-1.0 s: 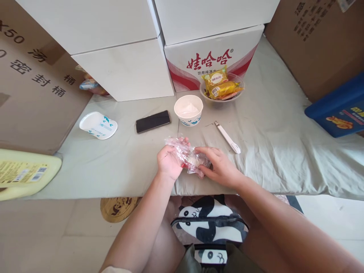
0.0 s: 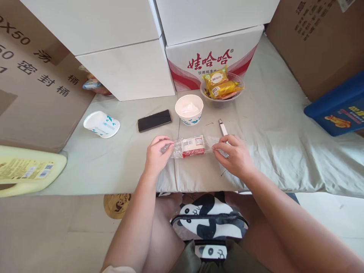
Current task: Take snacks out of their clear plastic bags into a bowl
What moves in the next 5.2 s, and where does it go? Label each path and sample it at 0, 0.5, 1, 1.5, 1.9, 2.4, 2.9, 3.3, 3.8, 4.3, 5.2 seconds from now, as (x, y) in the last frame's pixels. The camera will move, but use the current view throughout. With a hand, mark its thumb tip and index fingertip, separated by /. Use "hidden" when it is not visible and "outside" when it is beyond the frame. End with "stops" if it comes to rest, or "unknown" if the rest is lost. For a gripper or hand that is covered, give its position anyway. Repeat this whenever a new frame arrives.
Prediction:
red and white snack packet: (193, 146) (198, 151) (200, 150) (201, 160) (205, 159) (227, 82) (216, 85) (221, 82) stops
clear plastic wrap: (193, 147) (198, 152) (195, 155) (198, 168) (192, 165) (203, 159) (205, 156) (199, 165) (198, 173) (202, 166) (194, 165)
left hand: (173, 145)/(174, 145) (183, 153)/(187, 155) (181, 161)/(179, 163) (192, 160)/(193, 158) (184, 142)/(184, 147) (184, 145)/(183, 151) (187, 144)/(186, 150) (189, 145)/(191, 150) (170, 136)/(173, 137) (195, 164)/(195, 155) (166, 145)/(165, 148)
right hand: (216, 148)/(213, 151) (211, 156)/(209, 151) (210, 170)/(209, 169) (210, 165)/(201, 153) (209, 163)/(200, 151) (224, 95)/(219, 78) (209, 83)/(217, 83) (206, 128)/(200, 128) (209, 168)/(206, 151) (217, 158)/(210, 154) (225, 155)/(229, 158)

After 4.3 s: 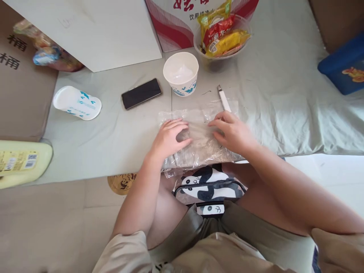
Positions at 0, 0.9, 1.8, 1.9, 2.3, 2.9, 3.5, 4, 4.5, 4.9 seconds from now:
clear plastic wrap: (198, 140) (190, 139) (201, 155) (194, 148) (198, 120) (196, 121) (200, 131) (198, 122) (197, 122) (201, 114)
left hand: (190, 139)/(190, 129) (155, 120)/(155, 124) (185, 123)/(184, 122) (175, 111)/(179, 114) (191, 116)/(191, 114) (179, 118)/(177, 119) (191, 125)/(179, 119) (192, 122)/(191, 114) (181, 114)/(179, 117) (184, 119)/(177, 112)
right hand: (214, 131)/(207, 127) (223, 126)/(228, 129) (198, 151)/(193, 145) (198, 159)/(197, 152) (192, 129)/(200, 127) (210, 117)/(207, 114) (203, 126)/(210, 107) (202, 122)/(205, 120) (218, 112)/(215, 117) (210, 116)/(218, 105)

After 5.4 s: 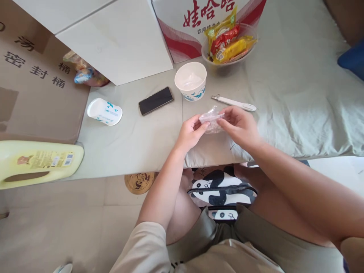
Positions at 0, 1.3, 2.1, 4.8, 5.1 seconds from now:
clear bowl of yellow snacks: (230, 46) (230, 46) (222, 48) (171, 23) hidden
left hand: (213, 123)/(210, 122) (185, 117)/(189, 125) (203, 108)/(206, 117) (188, 123)/(193, 118) (176, 137)/(185, 135)
right hand: (212, 122)/(214, 120) (178, 91)/(182, 90) (228, 70)/(230, 72) (249, 90)/(250, 85) (137, 90)/(143, 91)

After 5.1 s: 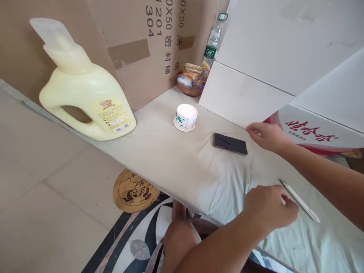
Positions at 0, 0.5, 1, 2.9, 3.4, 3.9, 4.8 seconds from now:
white utility knife: (299, 201) (299, 201) (299, 201) (299, 201) (299, 201) (299, 201) (323, 202)
pink plastic bowl: (191, 86) (192, 87) (180, 104) (190, 115) stops
blue snack packet: (185, 81) (185, 81) (175, 101) (190, 126) (204, 123) (228, 142) (272, 177)
clear plastic wrap: hidden hidden (174, 101) (193, 126) (206, 124) (231, 144) (275, 180)
bunch of plastic-wrapped snacks: (195, 72) (195, 72) (182, 87) (191, 105) stops
right hand: (250, 132)/(246, 134) (194, 99)/(193, 89) (185, 112)/(185, 111) (196, 132)/(195, 121) (212, 132)/(206, 124) unknown

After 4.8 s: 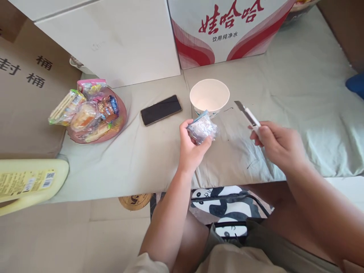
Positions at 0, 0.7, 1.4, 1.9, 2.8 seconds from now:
white utility knife: (252, 121) (247, 126) (254, 130) stops
blue snack packet: (201, 127) (206, 133) (208, 141) (212, 135) (222, 139)
clear plastic wrap: (203, 130) (210, 134) (210, 143) (218, 135) (228, 142)
left hand: (211, 135)/(193, 122) (209, 136)/(194, 130) (195, 124)/(192, 131) (181, 137)/(179, 124) (201, 149)/(203, 155)
right hand: (255, 128)/(248, 136) (251, 130)/(247, 128) (231, 146)/(228, 149) (265, 128)/(253, 131) (269, 139)/(253, 147)

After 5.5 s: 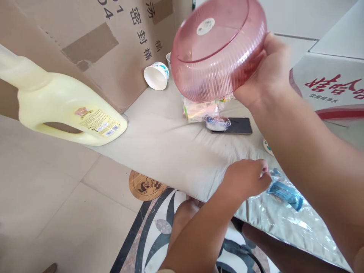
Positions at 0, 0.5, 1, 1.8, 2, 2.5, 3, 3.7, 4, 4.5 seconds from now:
pink plastic bowl: (219, 47) (145, 121) (149, 110) (149, 110) (149, 110) (155, 107) (308, 68) outside outside outside
blue snack packet: (286, 193) hidden hidden (291, 175) (277, 172) (281, 174) (283, 177) (279, 184) (277, 187) (277, 182)
clear plastic wrap: (287, 212) (287, 212) (287, 212) (281, 177) (266, 171) (267, 184) stops
right hand: (256, 37)/(258, 55) (146, 138)/(143, 138) (154, 138)/(147, 130) (289, 191)/(284, 181) (284, 190)/(278, 176) (285, 192)/(275, 176) (285, 192)/(274, 171) (279, 192)/(266, 177) (279, 194)/(268, 175) (284, 190)/(268, 177)

